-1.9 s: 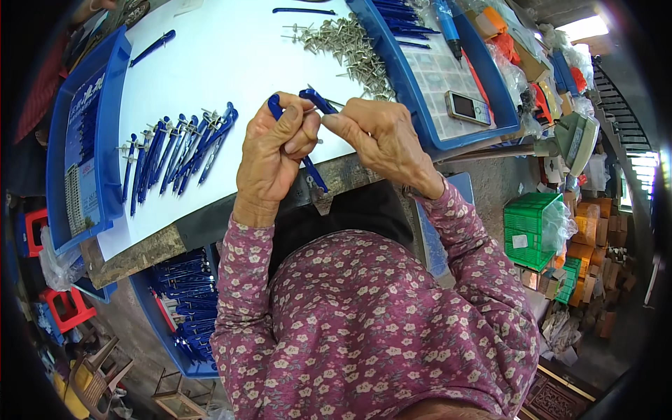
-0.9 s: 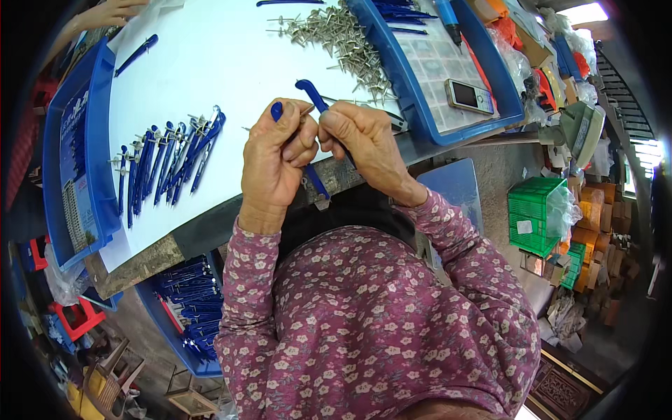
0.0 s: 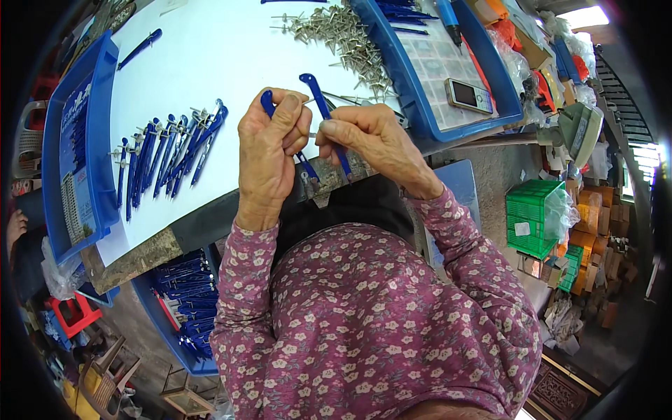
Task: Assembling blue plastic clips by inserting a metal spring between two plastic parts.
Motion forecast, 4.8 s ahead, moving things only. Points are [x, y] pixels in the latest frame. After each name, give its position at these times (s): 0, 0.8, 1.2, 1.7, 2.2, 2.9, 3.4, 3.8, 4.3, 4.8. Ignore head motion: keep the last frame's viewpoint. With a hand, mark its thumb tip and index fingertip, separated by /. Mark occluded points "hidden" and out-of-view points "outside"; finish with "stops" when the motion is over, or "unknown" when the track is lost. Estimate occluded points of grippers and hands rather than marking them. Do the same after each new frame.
blue plastic clip arm: [289, 136] [291, 138] [292, 148] [269, 133] [249, 172] [236, 193] [233, 197] [239, 194] [228, 205] [231, 200]
blue plastic clip arm: [329, 122] [328, 118] [329, 134] [304, 150] [279, 191] [257, 214] [253, 215] [256, 213] [241, 224] [247, 219]
metal pin with small wheel: [310, 101] [313, 101] [315, 113] [290, 118] [270, 172] [263, 194] [267, 195] [271, 192] [256, 200] [259, 199]
left hand: [293, 94]/[300, 100] [295, 93]/[301, 101] [297, 103]/[308, 109] [283, 163]/[269, 140] [274, 217]/[256, 211] [238, 224]/[231, 215] [223, 228]/[217, 217] [222, 224]/[221, 212] [213, 238]/[209, 231] [216, 232]/[211, 226]
right hand: [326, 125]/[325, 146] [324, 125]/[322, 145] [322, 125]/[325, 140] [304, 140]/[299, 150] [279, 190]/[276, 190] [284, 215]/[254, 176] [289, 214]/[260, 176] [293, 213]/[263, 171] [273, 223]/[243, 183] [282, 219]/[252, 176]

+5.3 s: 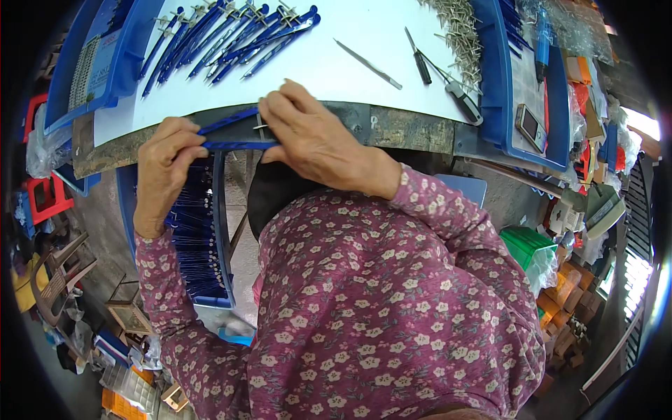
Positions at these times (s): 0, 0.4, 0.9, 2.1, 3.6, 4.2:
blue plastic clip arm: [230, 120] [287, 107] [232, 124] [235, 114] [195, 138] [194, 140]
blue plastic clip arm: [236, 146] [294, 135] [239, 147] [241, 138] [203, 154] [201, 156]
metal pin with small wheel: [260, 126] [320, 119] [264, 129] [269, 118] [222, 138] [221, 140]
left hand: [200, 150]/[199, 141] [246, 131]/[249, 122] [204, 154]/[202, 146] [201, 142]/[201, 134] [169, 165]/[168, 158] [174, 163]/[173, 155]
right hand: [274, 164]/[264, 109] [324, 153]/[320, 99] [274, 156]/[261, 109] [274, 153]/[271, 109] [244, 152]/[243, 139] [244, 156]/[240, 142]

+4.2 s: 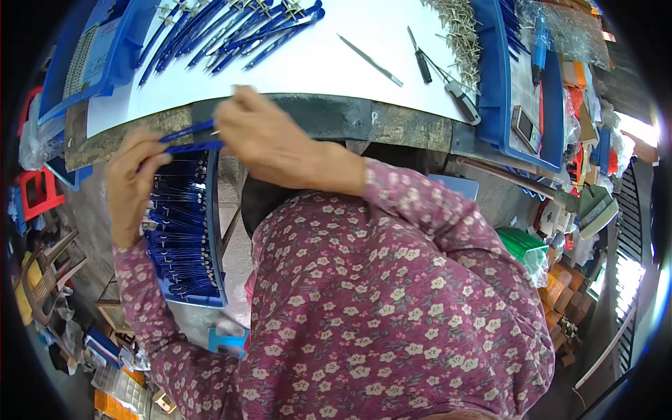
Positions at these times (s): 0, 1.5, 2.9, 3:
blue plastic clip arm: [188, 131] [297, 102] [182, 127] [178, 129]
blue plastic clip arm: [194, 148] [298, 118] [187, 139] [183, 141]
metal pin with small wheel: [215, 132] [330, 110] hidden hidden
left hand: [167, 155]/[166, 147] [255, 118]/[258, 112] [157, 150]/[156, 142] [152, 155]/[152, 146]
right hand: [238, 149]/[235, 134] [339, 127]/[332, 99] [235, 138]/[230, 130] [229, 139]/[223, 132]

